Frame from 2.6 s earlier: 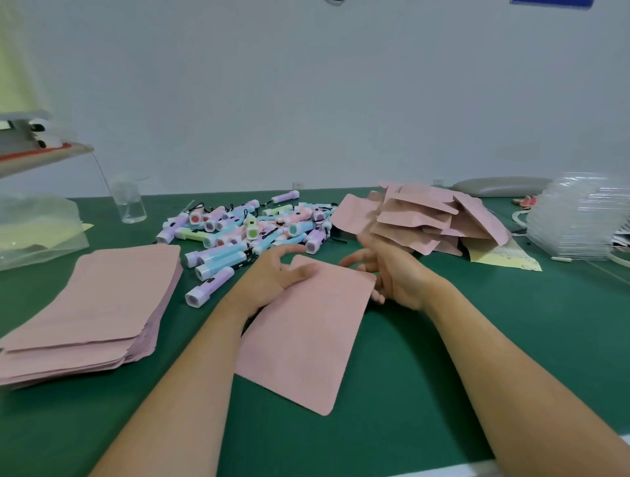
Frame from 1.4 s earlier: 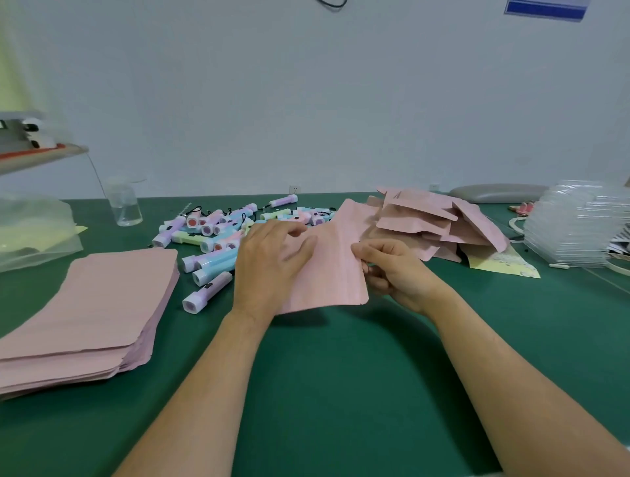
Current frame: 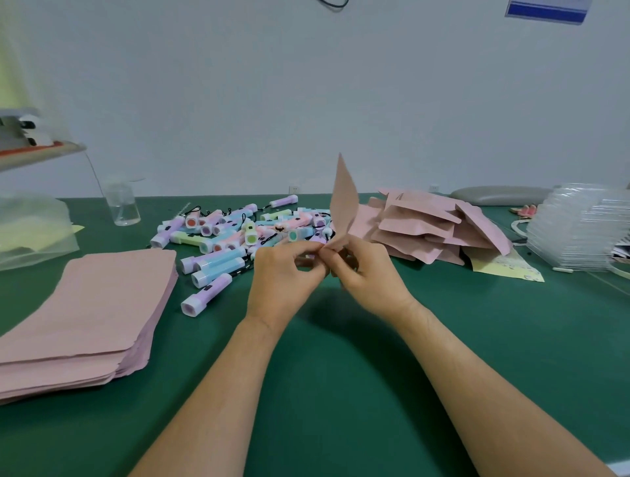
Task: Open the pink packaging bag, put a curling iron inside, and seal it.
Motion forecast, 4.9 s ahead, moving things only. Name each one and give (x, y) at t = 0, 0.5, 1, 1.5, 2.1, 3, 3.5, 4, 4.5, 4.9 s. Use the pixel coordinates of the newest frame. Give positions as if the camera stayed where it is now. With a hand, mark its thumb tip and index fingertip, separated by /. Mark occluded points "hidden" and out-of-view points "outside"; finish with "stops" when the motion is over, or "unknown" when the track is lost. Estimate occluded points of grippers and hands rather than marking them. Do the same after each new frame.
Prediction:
pink packaging bag: (344, 207) (364, 233) (357, 221) (326, 236) (333, 224) (315, 233) (309, 224) (299, 222) (314, 230) (324, 229)
left hand: (321, 258)/(331, 246) (321, 260)/(333, 246) (321, 260)/(329, 265) (275, 249)/(280, 239) (311, 254)/(318, 264) (301, 263)/(311, 277) (304, 254)/(311, 263) (308, 254)/(306, 254) (293, 265)/(293, 241) (340, 249)/(303, 223)
right hand: (324, 249)/(325, 261) (331, 255)/(332, 258) (324, 242)/(329, 264) (319, 259)/(337, 278) (321, 255)/(330, 267) (322, 259)/(340, 275) (320, 247)/(338, 270) (315, 250)/(329, 251) (320, 256)/(332, 267) (346, 255)/(346, 267)

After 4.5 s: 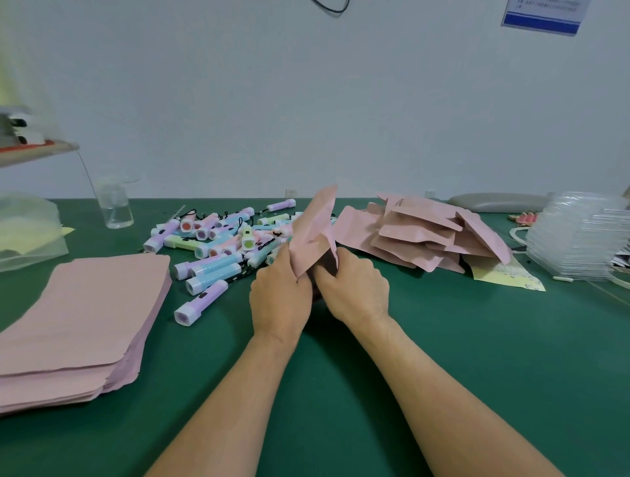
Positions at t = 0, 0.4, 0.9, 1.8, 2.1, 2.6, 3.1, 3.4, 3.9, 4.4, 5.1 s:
pink packaging bag: (313, 236) (324, 235) (275, 254) (327, 231) (311, 236) (306, 242) (293, 232) (220, 223) (234, 225) (237, 227) (249, 227)
small lilac curling iron with black strap: (316, 251) (316, 251) (316, 251) (316, 251) (316, 251) (316, 251) (316, 251) (316, 251) (311, 280) (309, 290) (344, 250)
left hand: (291, 271)/(291, 247) (341, 256)/(302, 229) (257, 227)/(297, 241) (344, 266)/(336, 242) (321, 262)/(324, 240) (299, 259)/(304, 273) (265, 254)/(278, 256) (210, 268)/(219, 265) (225, 258)/(230, 260) (231, 256)/(234, 259) (237, 251)/(243, 252)
right hand: (320, 263)/(332, 275) (346, 262)/(346, 274) (312, 284)/(310, 274) (335, 255)/(337, 267) (318, 272)/(319, 278) (319, 257)/(326, 272) (317, 260)/(325, 271) (309, 287)/(307, 275) (314, 255)/(330, 263) (291, 291)/(301, 291) (322, 240)/(352, 271)

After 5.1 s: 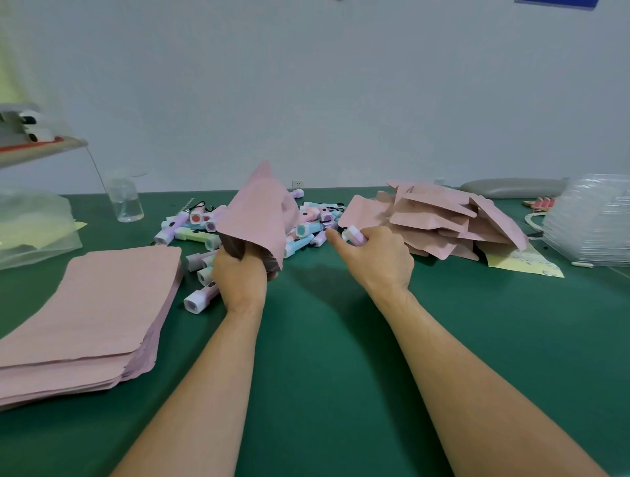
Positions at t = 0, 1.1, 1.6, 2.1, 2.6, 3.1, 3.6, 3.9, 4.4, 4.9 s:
pink packaging bag: (259, 216) (284, 222) (272, 225) (303, 217) (299, 228) (304, 225) (302, 226) (303, 228) (309, 231) (310, 238)
small lilac curling iron with black strap: (356, 238) (354, 240) (325, 234) (286, 241) (306, 255) (304, 252) (298, 253) hidden hidden hidden
left hand: (248, 241)/(254, 242) (273, 239)/(264, 224) (256, 249)/(256, 220) (279, 255)/(293, 241) (299, 237)/(309, 221) (288, 234)/(305, 233) (283, 235)/(302, 238) (287, 238)/(305, 249) (298, 239)/(316, 247) (307, 241)/(328, 252)
right hand: (333, 229)/(364, 259) (337, 220)/(349, 243) (324, 214)/(330, 236) (287, 241)/(292, 229) (315, 256)/(309, 256) (321, 245)/(307, 239) (291, 263)/(297, 258) (295, 258)/(306, 264) (314, 254)/(320, 260) (327, 242)/(330, 247)

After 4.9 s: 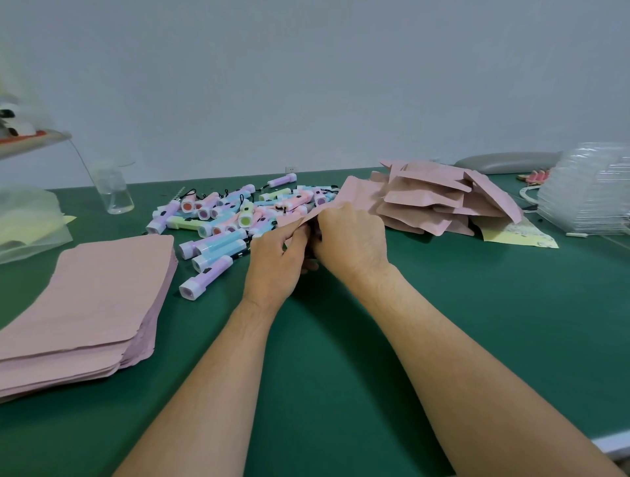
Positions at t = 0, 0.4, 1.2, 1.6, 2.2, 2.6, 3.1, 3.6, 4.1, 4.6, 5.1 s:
pink packaging bag: (303, 219) (302, 215) (312, 208) (307, 201) (309, 203) (317, 258) (317, 284) (328, 304) (328, 301) (330, 310) (340, 293)
left hand: (300, 223)/(322, 233) (298, 220)/(314, 225) (284, 215)/(296, 203) (279, 213)/(279, 189) (274, 196)/(284, 204) (301, 227)/(290, 250) (295, 226)/(296, 240) (308, 241)/(298, 215) (307, 238)/(296, 220) (325, 249)/(313, 225) (316, 241)/(311, 222)
right hand: (321, 223)/(324, 228) (317, 231)/(319, 238) (306, 234)/(304, 231) (307, 244)/(302, 248) (347, 166)/(349, 171) (354, 186)/(366, 216) (333, 210)/(340, 240) (323, 234)/(327, 246) (326, 238)/(328, 243) (323, 248)/(330, 255) (481, 227)/(496, 249)

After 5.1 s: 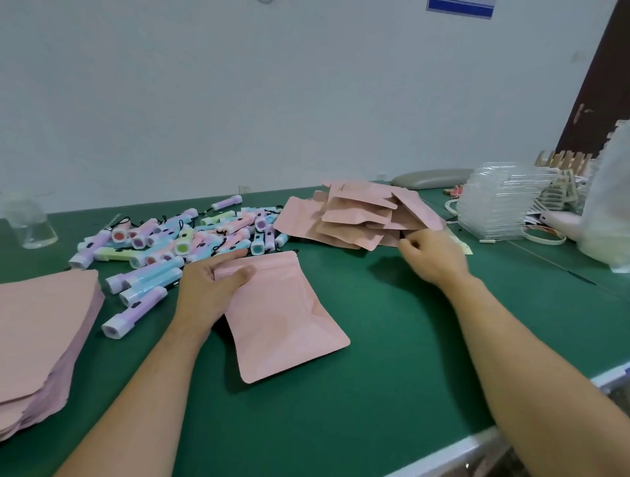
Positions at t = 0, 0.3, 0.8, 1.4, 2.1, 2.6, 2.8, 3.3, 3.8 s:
left hand: (253, 266)/(247, 246) (259, 269)/(255, 253) (262, 274)/(257, 261) (263, 276)/(259, 262) (264, 277)/(261, 266) (265, 269)/(257, 260) (265, 269)/(258, 260) (266, 275)/(263, 265) (254, 259)/(249, 248)
right hand: (405, 241)/(420, 260) (481, 255)/(473, 249) (468, 253)/(460, 256) (495, 255)/(484, 251) (467, 251)/(467, 254) (326, 251)/(327, 260) (277, 296)/(283, 304) (274, 308)/(282, 285) (299, 263)/(312, 251)

